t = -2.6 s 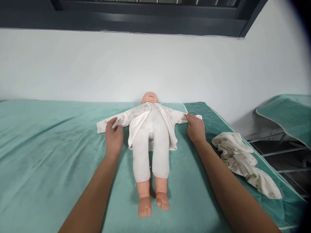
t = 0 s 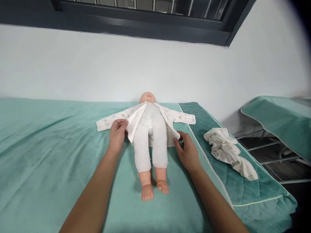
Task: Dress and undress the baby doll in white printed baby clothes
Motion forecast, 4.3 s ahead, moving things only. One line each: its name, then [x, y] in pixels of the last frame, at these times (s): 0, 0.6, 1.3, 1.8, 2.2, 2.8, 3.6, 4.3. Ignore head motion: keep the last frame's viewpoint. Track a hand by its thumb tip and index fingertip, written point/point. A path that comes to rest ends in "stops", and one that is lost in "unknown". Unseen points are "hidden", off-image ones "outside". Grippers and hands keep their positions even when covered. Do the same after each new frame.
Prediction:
white printed baby shirt: [136, 116] [127, 123] [135, 120] hidden hidden hidden hidden hidden
white printed baby pants: [228, 151] [228, 151] [228, 151] [218, 139] [219, 153] [151, 203] hidden hidden
left hand: [128, 122]/[127, 122] [108, 127]/[104, 126] [131, 135]/[127, 128] [125, 136]/[124, 132] [139, 157]/[139, 147] [157, 196]/[157, 155] unknown
right hand: [176, 139]/[176, 132] [181, 139]/[179, 130] [183, 140]/[180, 133] [214, 148]/[218, 135] [223, 139]/[214, 136] [177, 170]/[158, 126] unknown

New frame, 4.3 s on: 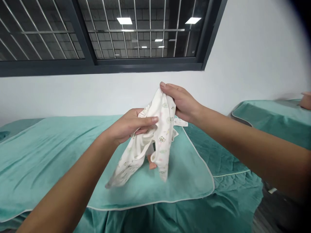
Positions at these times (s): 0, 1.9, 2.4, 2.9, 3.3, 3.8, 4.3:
white printed baby pants: [153, 131] [144, 152] [143, 154] [145, 148] [148, 148] [150, 150] [153, 143]
left hand: [158, 118]/[146, 125] [151, 128]/[155, 130] [152, 131]/[155, 134] [153, 124]/[155, 127] [155, 131]/[157, 134] [152, 128]/[156, 128] [148, 123]/[157, 124]

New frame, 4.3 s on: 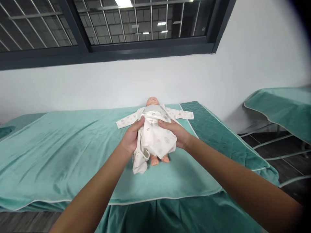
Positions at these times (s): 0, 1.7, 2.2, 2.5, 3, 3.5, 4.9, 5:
white printed baby pants: [154, 140] [155, 148] [157, 148] [162, 160] [165, 163] [164, 161] [157, 141] [156, 141]
left hand: [148, 117]/[159, 117] [155, 127]/[149, 103] [160, 135]/[164, 132] [166, 150]/[163, 149] [170, 155]/[167, 153] [169, 157]/[169, 150] [155, 129]/[155, 124] [153, 129]/[153, 124]
right hand: [159, 121]/[150, 118] [160, 133]/[155, 129] [165, 128]/[159, 129] [168, 146]/[165, 146] [170, 149]/[170, 150] [175, 144]/[176, 146] [167, 128]/[168, 123] [162, 131]/[161, 124]

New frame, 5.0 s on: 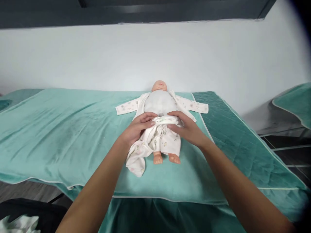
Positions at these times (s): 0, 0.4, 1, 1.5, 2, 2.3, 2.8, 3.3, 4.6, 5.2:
white printed baby pants: [158, 138] [158, 137] [161, 138] [160, 142] [164, 138] [166, 140] stops
left hand: [157, 123]/[157, 116] [158, 119]/[159, 121] [161, 114]/[159, 120] [160, 115]/[156, 121] [161, 137]/[153, 131] [164, 158]/[158, 157] [164, 134]/[159, 129] [155, 122]/[153, 124] [165, 124]/[159, 120] [157, 119]/[159, 119]
right hand: [168, 126]/[167, 117] [162, 120]/[163, 119] [166, 125]/[159, 121] [165, 134]/[153, 124] [168, 124]/[163, 120] [162, 121]/[163, 123] [165, 118]/[163, 119] [165, 128]/[160, 123] [163, 120]/[159, 119] [163, 132]/[155, 126]

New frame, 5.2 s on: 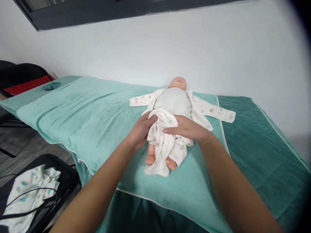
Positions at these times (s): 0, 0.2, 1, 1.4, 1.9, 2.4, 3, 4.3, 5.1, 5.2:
white printed baby shirt: [151, 102] [151, 102] [151, 102] [151, 102] [151, 102] [151, 102] [151, 102] [151, 102] [147, 100] [144, 101]
white printed baby pants: [166, 140] [165, 139] [164, 148] [167, 160] [159, 158] [162, 153] [162, 140] [163, 137] [166, 142] [166, 142]
left hand: [161, 115]/[164, 115] [162, 114]/[166, 119] [158, 136]/[159, 141] [157, 166]/[156, 158] [138, 152]/[140, 151] [144, 142]/[145, 147] [149, 116]/[150, 113] [139, 115]/[140, 119] [143, 95]/[142, 101] [140, 97]/[139, 101]
right hand: [165, 130]/[158, 122] [165, 124]/[161, 118] [165, 136]/[163, 132] [165, 141]/[164, 139] [159, 143]/[162, 142] [161, 136]/[165, 137] [163, 124]/[161, 123] [165, 115]/[163, 115] [192, 111]/[197, 113] [192, 112]/[197, 115]

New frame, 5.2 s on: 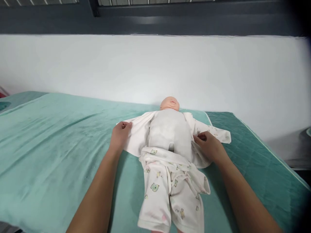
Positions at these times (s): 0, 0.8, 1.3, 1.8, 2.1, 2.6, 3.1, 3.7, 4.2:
white printed baby shirt: [139, 130] [147, 124] [142, 128] stops
white printed baby pants: [172, 182] [172, 182] [173, 189] [173, 176] [172, 169] [171, 167] [171, 171] stops
left hand: [132, 123]/[131, 128] [146, 130]/[145, 130] [163, 164]/[159, 161] [157, 136]/[154, 139] [152, 132]/[150, 135] [151, 130]/[148, 134] [152, 142]/[153, 137] [152, 138]/[153, 136] [147, 147]/[151, 138]
right hand: [193, 137]/[198, 139] [203, 139]/[203, 140] [176, 174]/[181, 168] [186, 152]/[190, 155] [186, 139]/[190, 143] [184, 134]/[185, 136] [192, 146]/[190, 139] [191, 154]/[186, 149] [191, 148]/[191, 148]

